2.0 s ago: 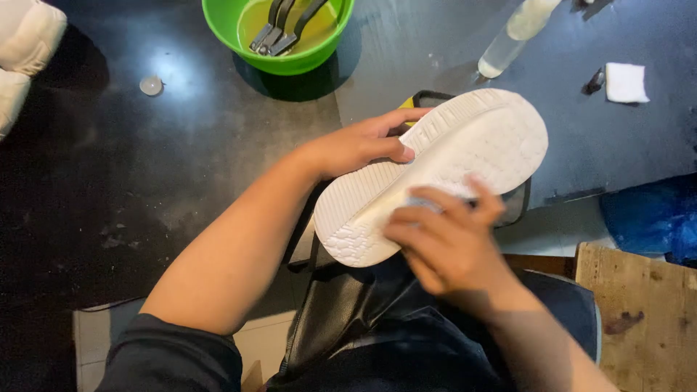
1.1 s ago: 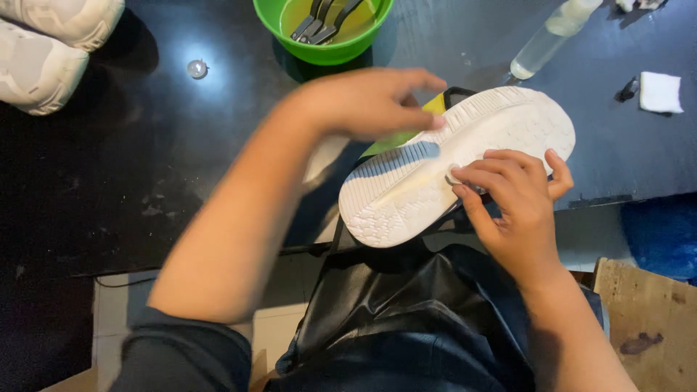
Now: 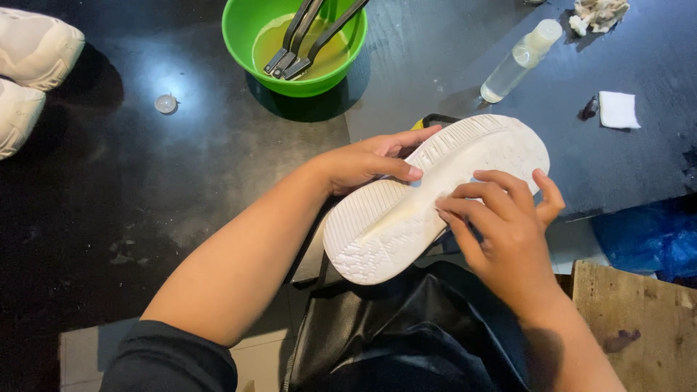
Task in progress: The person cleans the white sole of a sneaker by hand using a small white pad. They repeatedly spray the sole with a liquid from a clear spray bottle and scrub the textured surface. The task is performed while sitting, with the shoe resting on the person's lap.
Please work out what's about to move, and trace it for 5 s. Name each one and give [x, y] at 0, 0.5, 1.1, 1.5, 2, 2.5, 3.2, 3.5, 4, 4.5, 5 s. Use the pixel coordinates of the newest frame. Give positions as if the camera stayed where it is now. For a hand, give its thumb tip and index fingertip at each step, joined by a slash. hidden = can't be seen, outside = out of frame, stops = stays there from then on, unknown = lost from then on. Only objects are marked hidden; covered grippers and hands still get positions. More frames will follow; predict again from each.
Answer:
small white scrubbing pad: [441, 205] hidden hidden hidden [382, 232] hidden hidden hidden hidden hidden hidden
right hand: [445, 207]/[442, 211] [385, 269]/[369, 267] [402, 242]/[394, 240] [406, 262]/[402, 269] [387, 235]/[383, 232] [404, 245]/[406, 244] [395, 231]/[388, 225] [414, 217]/[411, 216] [367, 279]/[355, 283] [388, 279]/[379, 289] [345, 283]/[341, 285]

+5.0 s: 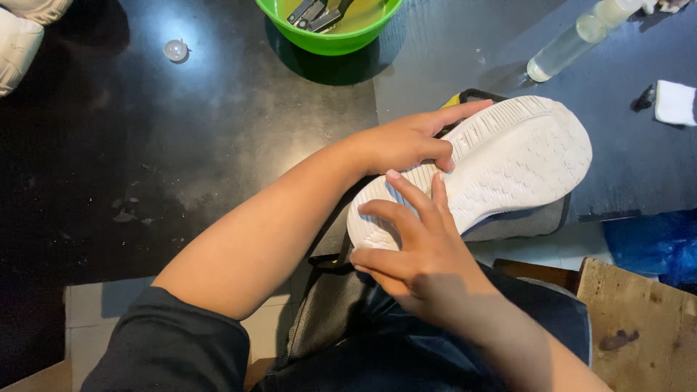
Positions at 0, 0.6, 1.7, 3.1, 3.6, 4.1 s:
small white scrubbing pad: hidden [367, 267] [372, 265] [384, 274] hidden hidden
right hand: [360, 263]/[356, 264] [396, 266]/[366, 265] [395, 269]/[373, 270] [410, 277]/[390, 277] [410, 269]/[403, 268] [424, 251]/[414, 249]

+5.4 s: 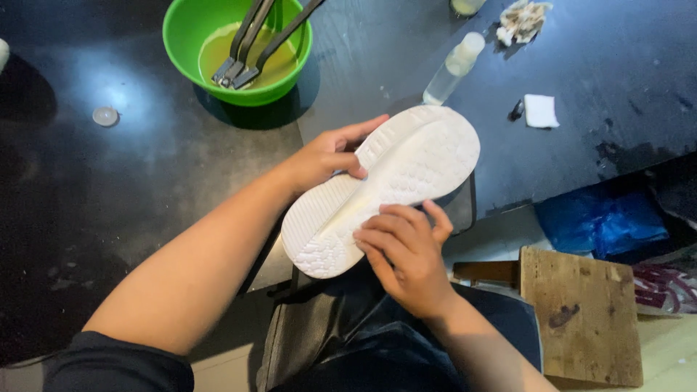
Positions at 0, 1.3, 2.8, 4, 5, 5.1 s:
sneaker with white sole: [381, 188] [382, 190] [411, 156] [410, 167] [418, 163] [418, 170]
small white scrubbing pad: [357, 238] hidden hidden hidden [435, 33] [432, 36]
clear spray bottle: [453, 70] [453, 70] [443, 71] [431, 45] [429, 64] [429, 64]
left hand: [360, 172]/[386, 118] [352, 283]/[297, 205] [371, 217]/[351, 132] [368, 233]/[368, 152] [372, 237]/[355, 153] [371, 250]/[348, 165]
right hand: [359, 244]/[358, 236] [372, 226]/[372, 222] [436, 77]/[445, 45] [433, 26]/outside [437, 39]/[437, 41] [436, 41]/[435, 42]

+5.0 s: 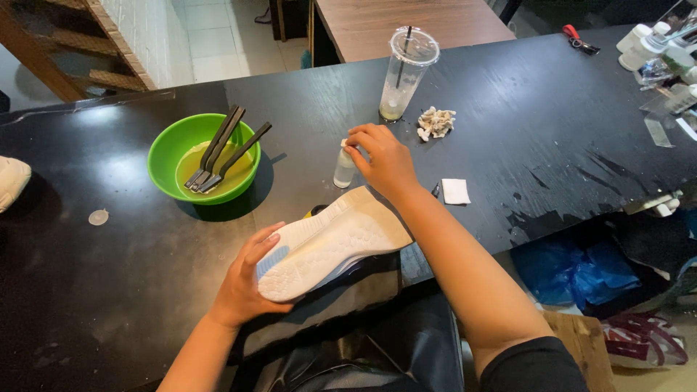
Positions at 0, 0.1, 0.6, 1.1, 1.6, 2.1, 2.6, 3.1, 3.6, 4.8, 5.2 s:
sneaker with white sole: [332, 244] [331, 250] [325, 264] [334, 267] [348, 263] [347, 267] [347, 265] [343, 265] [348, 260] stops
small white scrubbing pad: [346, 144] [344, 145] [341, 145] [323, 224] [343, 258] [360, 286] [300, 342] hidden hidden hidden hidden
left hand: [299, 306]/[277, 241] [295, 318]/[270, 251] [295, 331]/[230, 250] [311, 337]/[270, 261] [308, 344]/[282, 265] [312, 339]/[283, 274] [311, 339]/[287, 270] [309, 340]/[279, 269] [314, 331]/[280, 262] [319, 328]/[289, 264] [318, 328]/[289, 266]
right hand: [348, 147]/[349, 149] [348, 149]/[348, 149] [345, 149]/[346, 150] [331, 227]/[333, 223] [330, 322]/[319, 315] [361, 288]/[360, 285] [304, 344]/[302, 346] [344, 292]/[343, 296] [359, 277]/[361, 268] [326, 310]/[324, 313] [303, 319]/[299, 313]

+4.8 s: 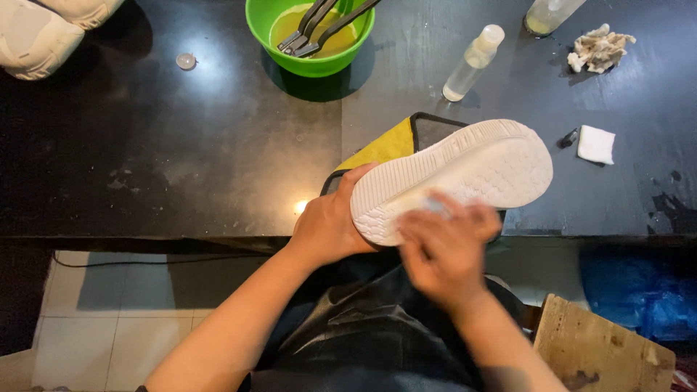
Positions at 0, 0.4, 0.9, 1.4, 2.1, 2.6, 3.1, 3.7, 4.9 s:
small white scrubbing pad: hidden hidden [352, 223] [356, 229] hidden hidden hidden [405, 246] [366, 237]
right hand: [403, 229]/[400, 231] [379, 228]/[376, 220] [363, 228]/[358, 223] [369, 234]/[360, 225] [392, 248]/[386, 244] [393, 251]/[384, 244] [388, 243]/[381, 237] [413, 251]/[406, 245] [380, 249]/[371, 240]

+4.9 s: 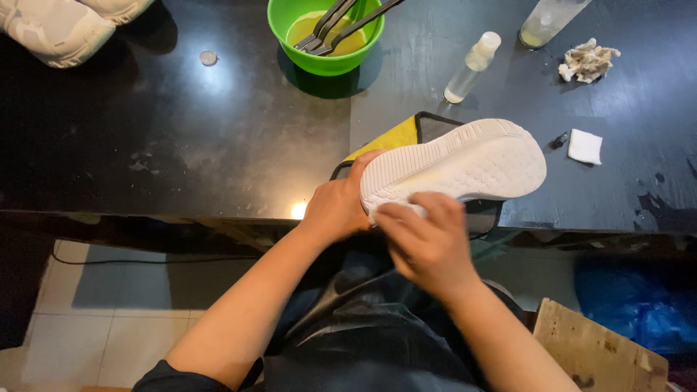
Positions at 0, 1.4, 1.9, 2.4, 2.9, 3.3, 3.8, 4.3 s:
small white scrubbing pad: [372, 218] hidden [451, 178] hidden hidden hidden hidden [385, 214]
right hand: [385, 229]/[377, 220] [430, 197]/[426, 196] [456, 176]/[458, 178] [440, 178]/[438, 179] [395, 196]/[395, 197] [417, 187]/[418, 189] [394, 201]/[395, 203] [386, 219]/[386, 217]

